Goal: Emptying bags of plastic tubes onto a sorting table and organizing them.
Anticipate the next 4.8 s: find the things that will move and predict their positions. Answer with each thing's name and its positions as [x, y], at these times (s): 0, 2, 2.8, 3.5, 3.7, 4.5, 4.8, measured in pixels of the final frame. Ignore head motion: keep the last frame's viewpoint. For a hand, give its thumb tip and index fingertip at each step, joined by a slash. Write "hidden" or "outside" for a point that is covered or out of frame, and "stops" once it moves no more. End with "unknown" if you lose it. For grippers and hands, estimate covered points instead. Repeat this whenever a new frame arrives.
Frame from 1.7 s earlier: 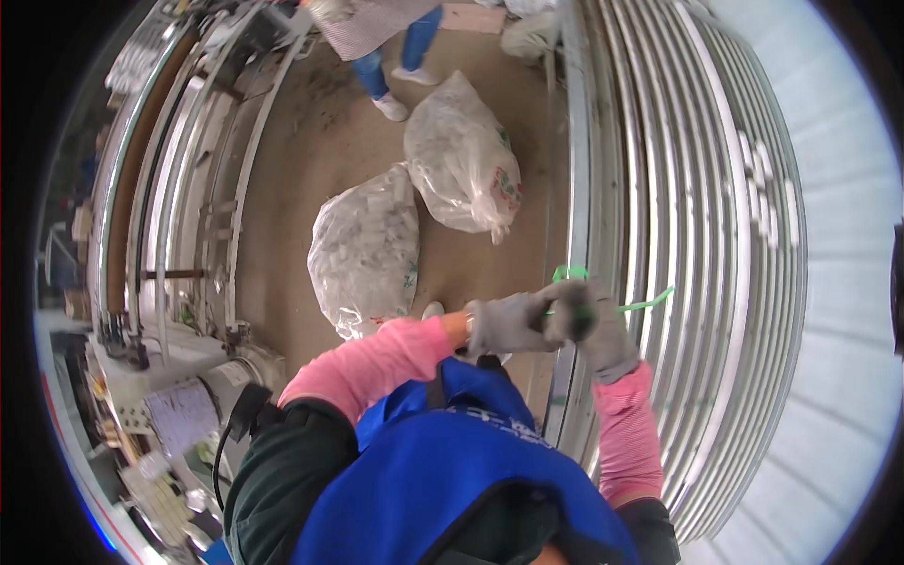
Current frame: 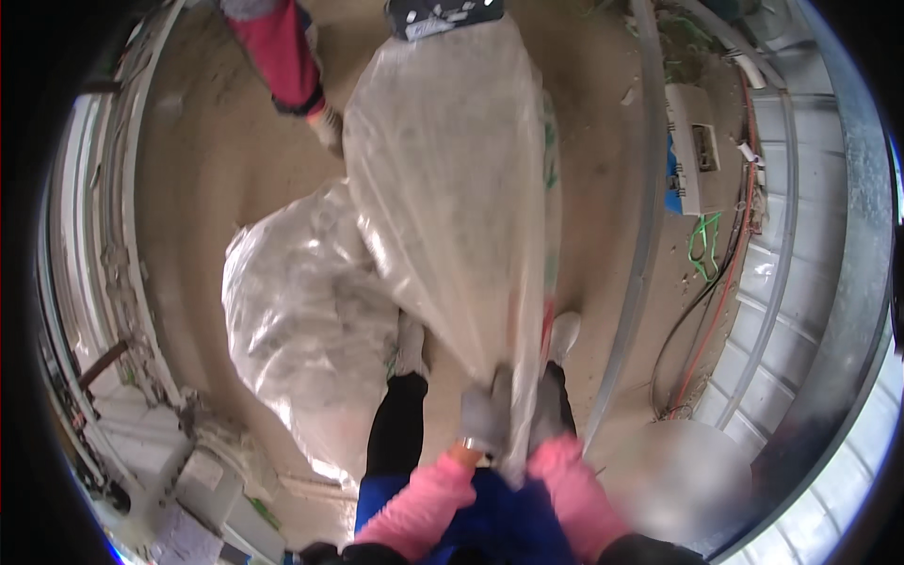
translucent printed sack of tubes: [452, 198] [488, 199] hidden [897, 260] stops
left hand: [514, 383]/[499, 365] [530, 398]/[528, 371] unknown
right hand: [515, 365]/[514, 361] [513, 397]/[516, 385] unknown

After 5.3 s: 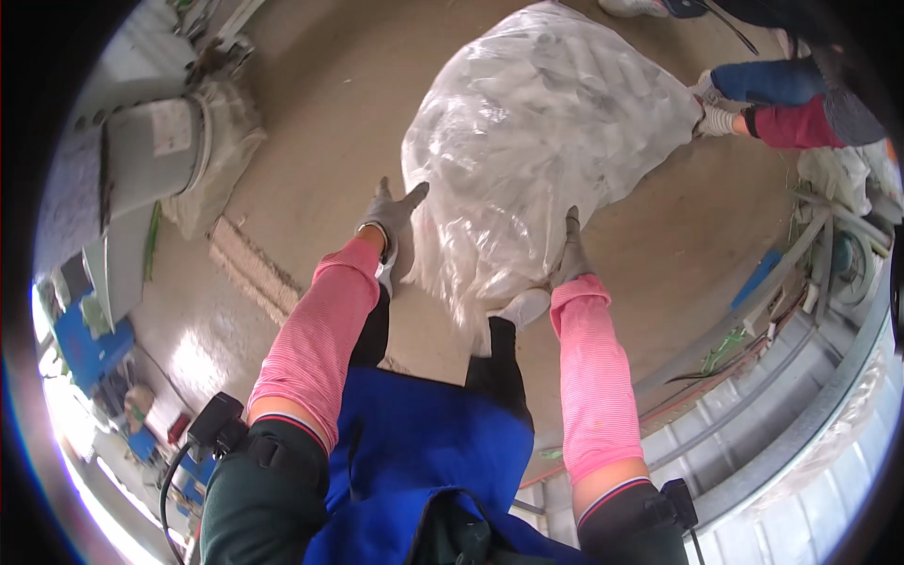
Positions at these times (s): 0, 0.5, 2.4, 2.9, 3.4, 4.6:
translucent printed sack of tubes: [537, 148] [527, 145] outside [791, 495] [813, 490] [780, 507]
left hand: [428, 192]/[385, 185] [407, 202]/[409, 212] unknown
right hand: [573, 214]/[542, 217] [474, 241]/[466, 238] unknown

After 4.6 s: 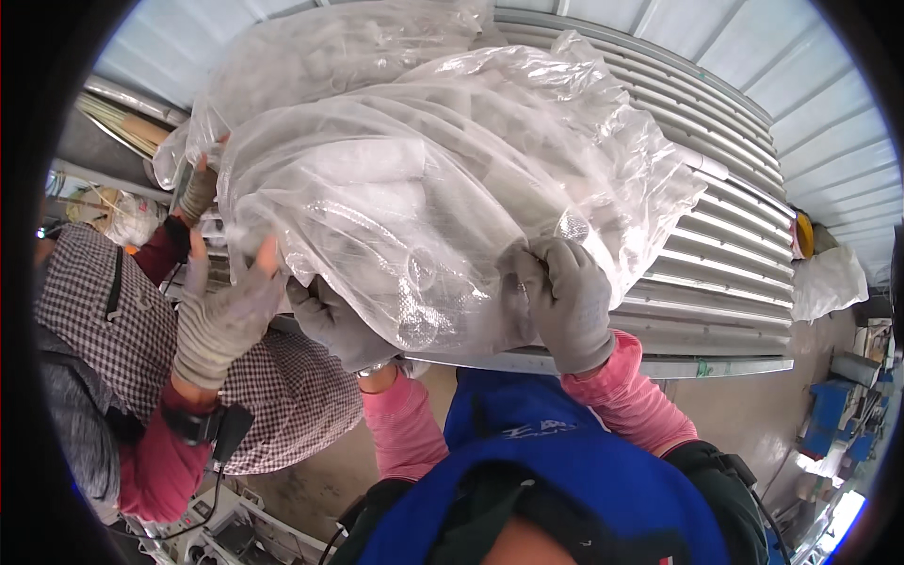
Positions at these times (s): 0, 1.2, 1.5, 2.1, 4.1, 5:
translucent printed sack of tubes: [452, 198] [79, 158] [317, 42] [351, 162] [317, 65] [286, 96]

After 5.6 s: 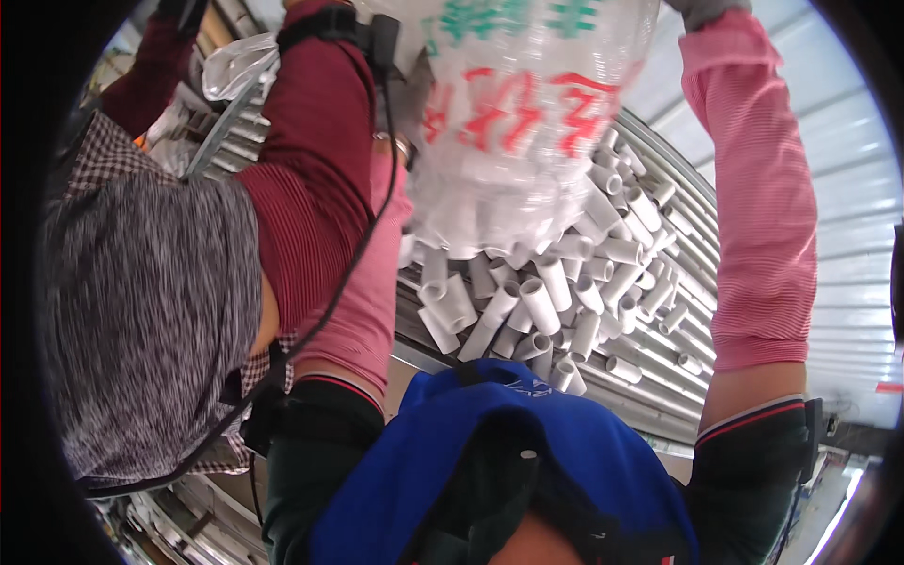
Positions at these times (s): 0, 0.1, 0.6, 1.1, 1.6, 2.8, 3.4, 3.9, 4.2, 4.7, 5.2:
translucent printed sack of tubes: [516, 113] [478, 109] [394, 71] [394, 71] [394, 71] [394, 71] [394, 71] hidden hidden hidden hidden
pile of short white plastic tubes: [572, 282] [572, 282] [529, 258] [528, 261] [529, 272] [506, 246] [516, 238] [524, 209] stops
left hand: [424, 69]/[392, 51] [387, 70]/[356, 47] [410, 252]/[389, 228] [447, 296]/[426, 263] [447, 358]/[452, 335] [357, 301]/[364, 284] [356, 314]/[365, 292] [357, 296]/[364, 266] [363, 226]/[351, 205] [317, 140]/[332, 143] [307, 156]/[331, 144]

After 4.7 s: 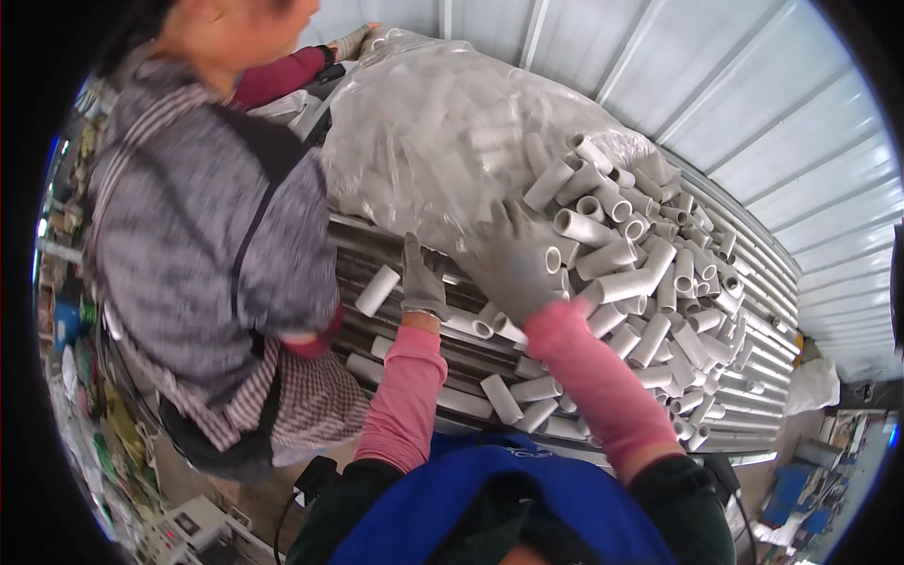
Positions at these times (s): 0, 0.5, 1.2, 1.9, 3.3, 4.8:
translucent printed sack of tubes: [445, 141] [437, 152] [432, 138] [432, 137] [346, 167] [335, 189]
left hand: [408, 237]/[417, 235] [397, 255]/[422, 239] [385, 233]/[422, 227] [359, 191]/[358, 189] [437, 307]/[439, 291] [314, 300]/[309, 289]
right hand: [479, 254]/[502, 214] [449, 249]/[455, 250] [455, 205]/[454, 230] [467, 186]/[476, 226] [477, 53]/[474, 63] [396, 242]/[391, 251]

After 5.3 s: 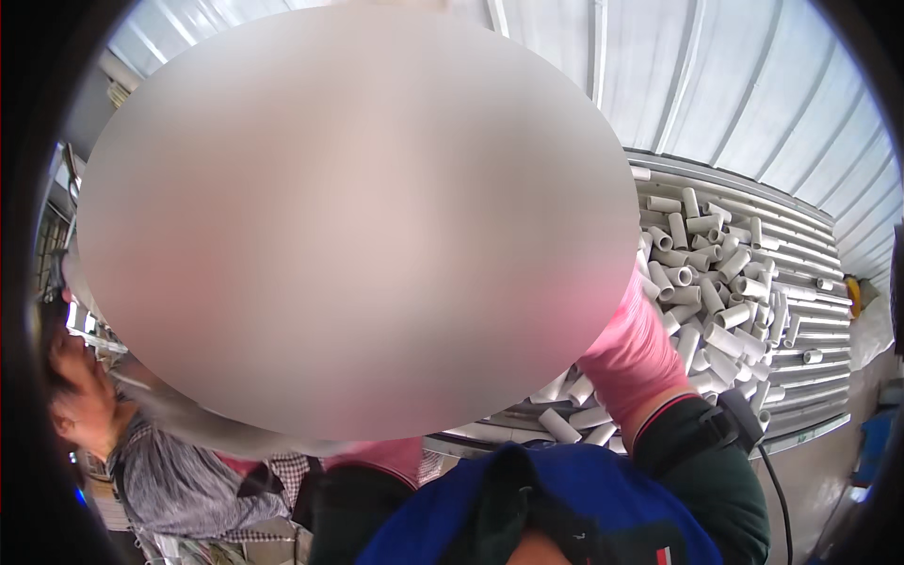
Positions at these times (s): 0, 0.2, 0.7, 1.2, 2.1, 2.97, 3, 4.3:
translucent printed sack of tubes: [431, 233] [502, 154] [443, 190] [387, 182] [474, 206] [418, 200] [415, 202] [517, 122]
left hand: [322, 256]/[236, 226] outside [478, 31]/[445, 38] [427, 271]/[412, 273] [455, 21]/[445, 38] [440, 287]/[400, 264] [439, 290]/[400, 265] [483, 211]/[464, 195]
right hand: [479, 156]/[449, 154] outside [472, 188]/[479, 195] [495, 158]/[477, 167] [463, 167]/[474, 170] [418, 151]/[435, 154] [419, 149]/[436, 153] unknown

